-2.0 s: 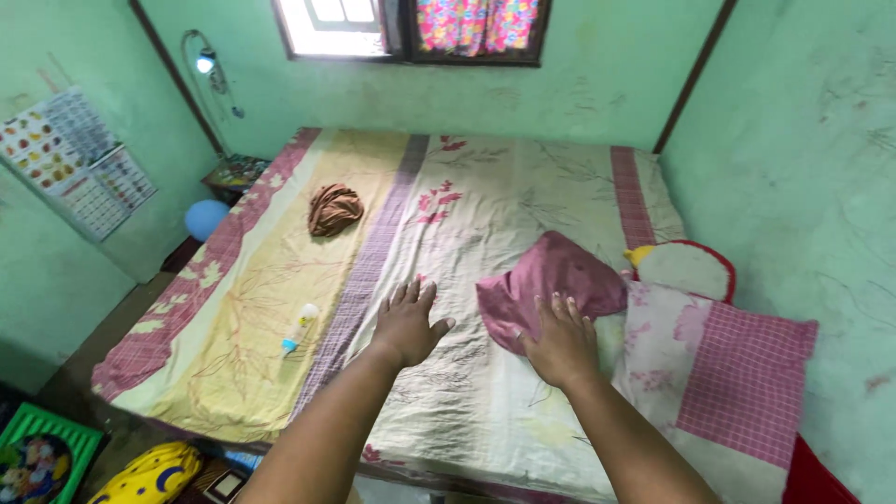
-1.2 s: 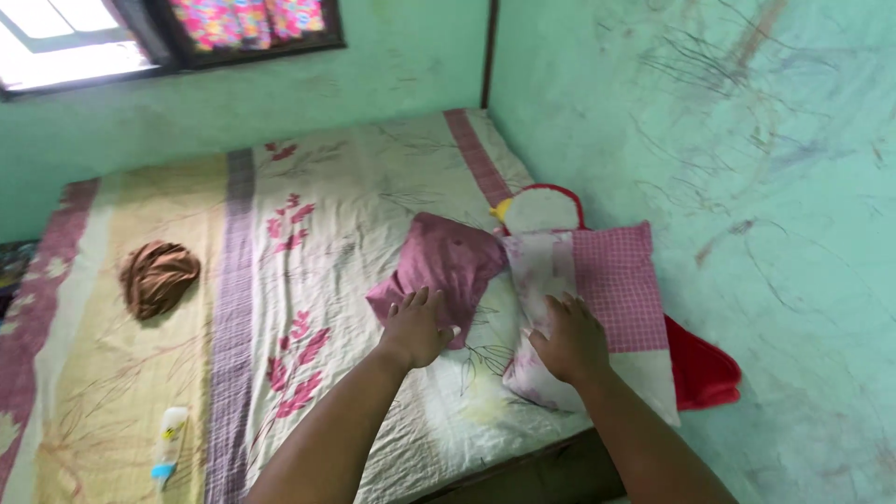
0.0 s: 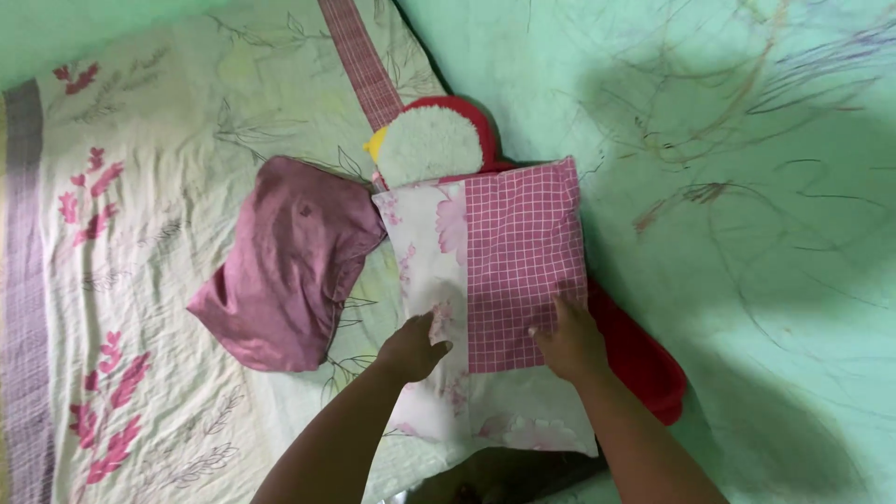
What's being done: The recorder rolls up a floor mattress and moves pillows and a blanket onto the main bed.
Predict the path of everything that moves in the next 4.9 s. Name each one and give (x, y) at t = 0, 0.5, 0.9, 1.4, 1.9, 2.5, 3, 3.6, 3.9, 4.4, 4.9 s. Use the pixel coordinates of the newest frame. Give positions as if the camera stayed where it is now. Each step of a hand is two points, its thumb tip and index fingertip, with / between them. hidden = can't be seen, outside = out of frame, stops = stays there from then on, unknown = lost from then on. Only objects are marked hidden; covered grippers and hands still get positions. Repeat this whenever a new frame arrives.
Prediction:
pink and white checkered pillow: (487, 308) (467, 297) (457, 312) (309, 342) outside outside outside outside outside outside outside
left hand: (448, 345)/(428, 309) (412, 358)/(398, 343) (393, 379)/(394, 377) (275, 371)/(282, 382) outside/(5, 453) outside outside outside outside outside outside
right hand: (532, 329)/(557, 291) (508, 316)/(537, 291) (500, 333)/(511, 313) (330, 318)/(332, 285) outside outside outside outside outside outside outside

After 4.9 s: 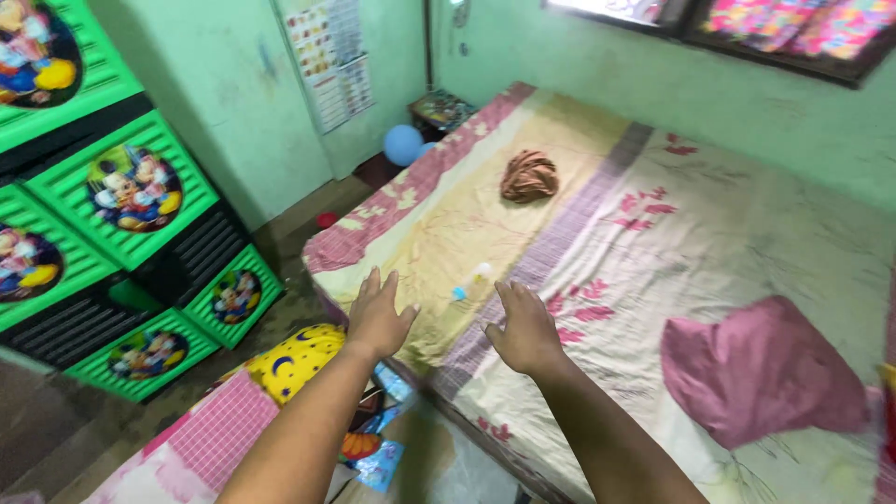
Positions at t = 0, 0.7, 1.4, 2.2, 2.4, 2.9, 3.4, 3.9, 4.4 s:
mauve satin pillow: (759, 371) (759, 371) (759, 371) (759, 371) (759, 371) (724, 406) (730, 400) (711, 433) (688, 414)
left hand: (416, 308)/(391, 270) (618, 345)/(599, 292) (743, 397)/(731, 337) (771, 372)/(778, 337) (758, 375)/(759, 343) (755, 411)/(748, 364) (752, 409)/(741, 369) (720, 427)/(714, 406) (737, 373)/(719, 358)
right hand: (487, 328)/(502, 282) (684, 389)/(714, 340) (808, 447)/(857, 407) (858, 436)/outside (841, 426)/(884, 418) (803, 424)/(837, 414) (805, 419)/(821, 409) (796, 465)/(794, 460) (800, 392)/(801, 391)

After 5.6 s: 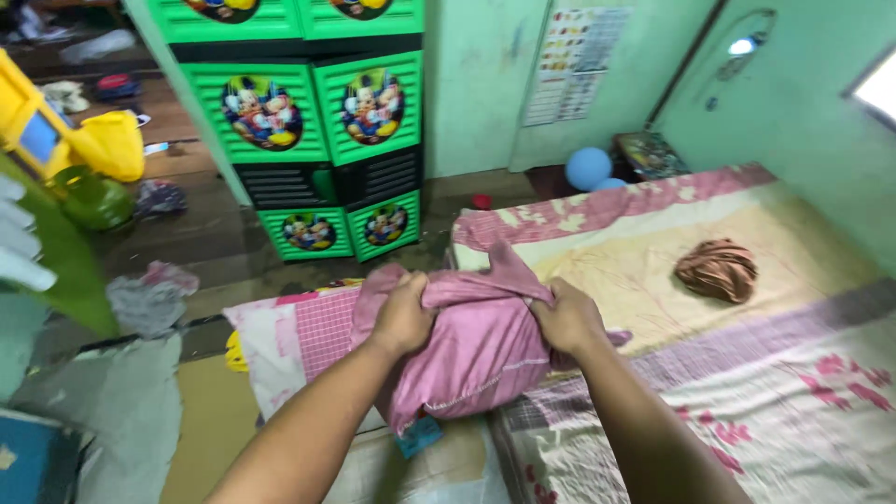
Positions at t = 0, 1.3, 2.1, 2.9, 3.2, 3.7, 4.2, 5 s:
mauve satin pillow: (469, 340) (390, 345) stops
left hand: (435, 306)/(431, 287) (474, 302)/(460, 264) (693, 405)/(688, 348) outside outside outside outside outside
right hand: (531, 301)/(548, 302) (537, 321)/(558, 284) (785, 471)/(834, 436) outside outside outside outside outside

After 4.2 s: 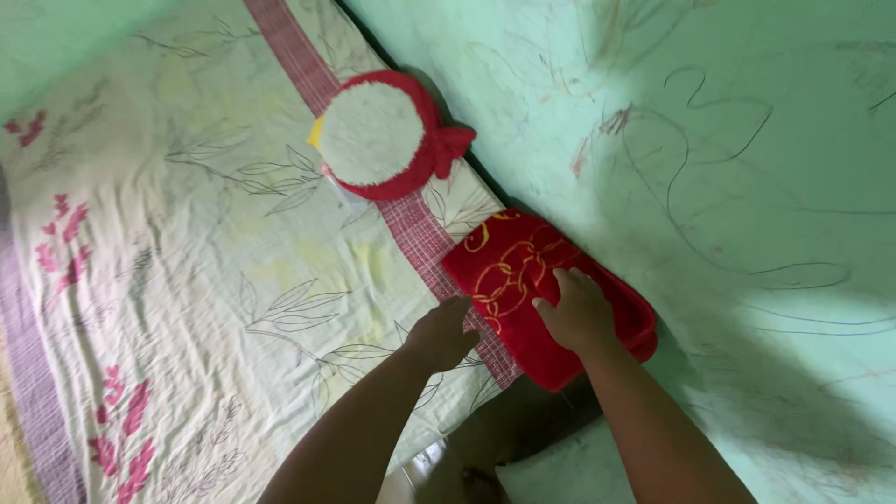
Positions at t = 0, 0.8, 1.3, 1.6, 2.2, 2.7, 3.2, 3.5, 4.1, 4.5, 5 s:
red blanket with gold pattern: (546, 297) (559, 265) (525, 293) (514, 315) outside outside outside outside outside stops
left hand: (478, 335)/(467, 294) (498, 323)/(515, 285) (505, 380)/(477, 298) (456, 333)/(459, 293) outside unknown
right hand: (537, 301)/(559, 267) (574, 280)/(590, 264) (500, 283)/(519, 266) (503, 252)/(510, 240) outside outside outside outside outside outside outside

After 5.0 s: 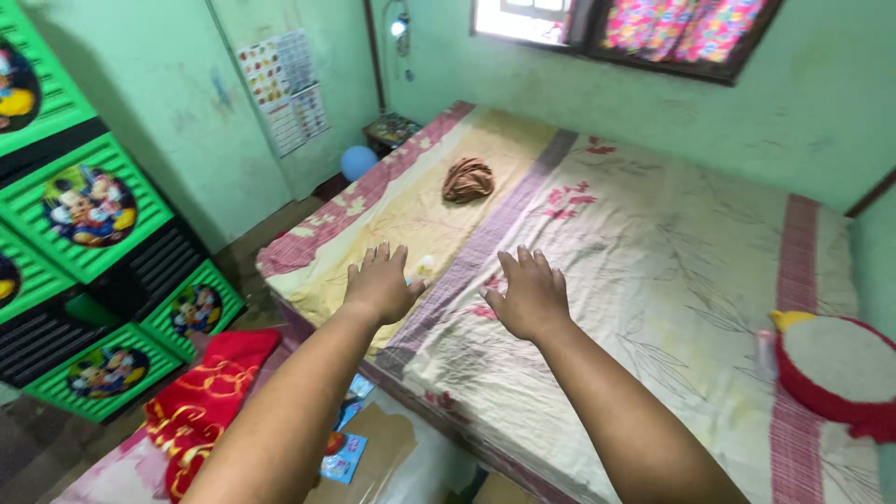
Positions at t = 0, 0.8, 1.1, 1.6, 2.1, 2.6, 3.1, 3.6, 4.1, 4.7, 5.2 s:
red and white bird plush: (837, 367) (837, 367) (837, 367) (837, 367) (837, 367) (837, 367) (851, 397) (853, 401) outside (795, 295) (580, 262)
left hand: (426, 284)/(401, 245) (644, 331)/(620, 277) (724, 347)/(701, 291) (801, 334)/(788, 285) (814, 365)/(815, 326) (826, 413)/(811, 377) (804, 447)/(809, 410) (797, 433)/(805, 424) (796, 421)/(764, 390) (725, 306)/(705, 292) (529, 288)/(514, 271)
right hand: (485, 294)/(504, 251) (708, 362)/(744, 322) (805, 387)/(850, 350) outside outside (871, 424)/outside (832, 431)/(852, 404) (842, 429)/(839, 423) outside (810, 317)/(820, 292) (601, 277)/(603, 250)

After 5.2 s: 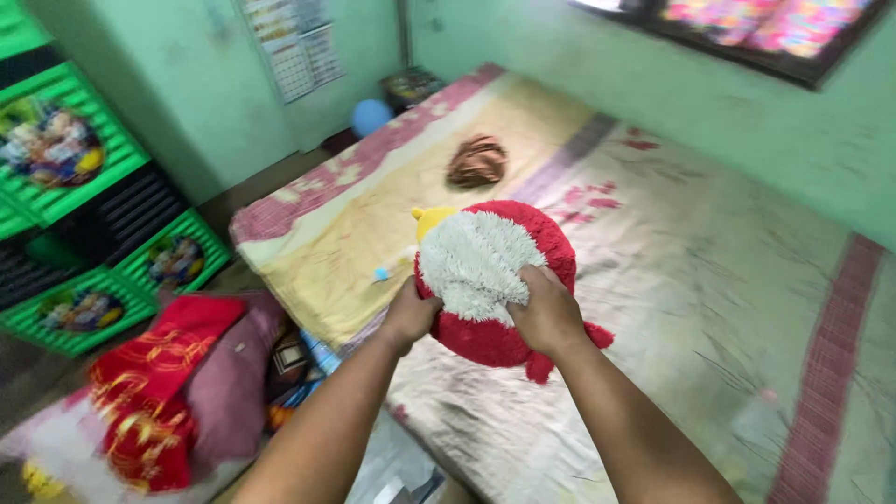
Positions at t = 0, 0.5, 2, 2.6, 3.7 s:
red and white bird plush: (494, 281) (273, 307) hidden hidden hidden
baby bottle with pink cap: (756, 416) (756, 416) (756, 416) (756, 416) (741, 389)
left hand: (440, 300)/(434, 277) (216, 329)/(211, 308) (574, 340)/(567, 305) (664, 403)/(661, 372) (720, 414)/(706, 385)
right hand: (508, 305)/(518, 274) (283, 326)/(290, 297) (623, 366)/(641, 342) (705, 420)/(725, 410) (708, 415)/(727, 401)

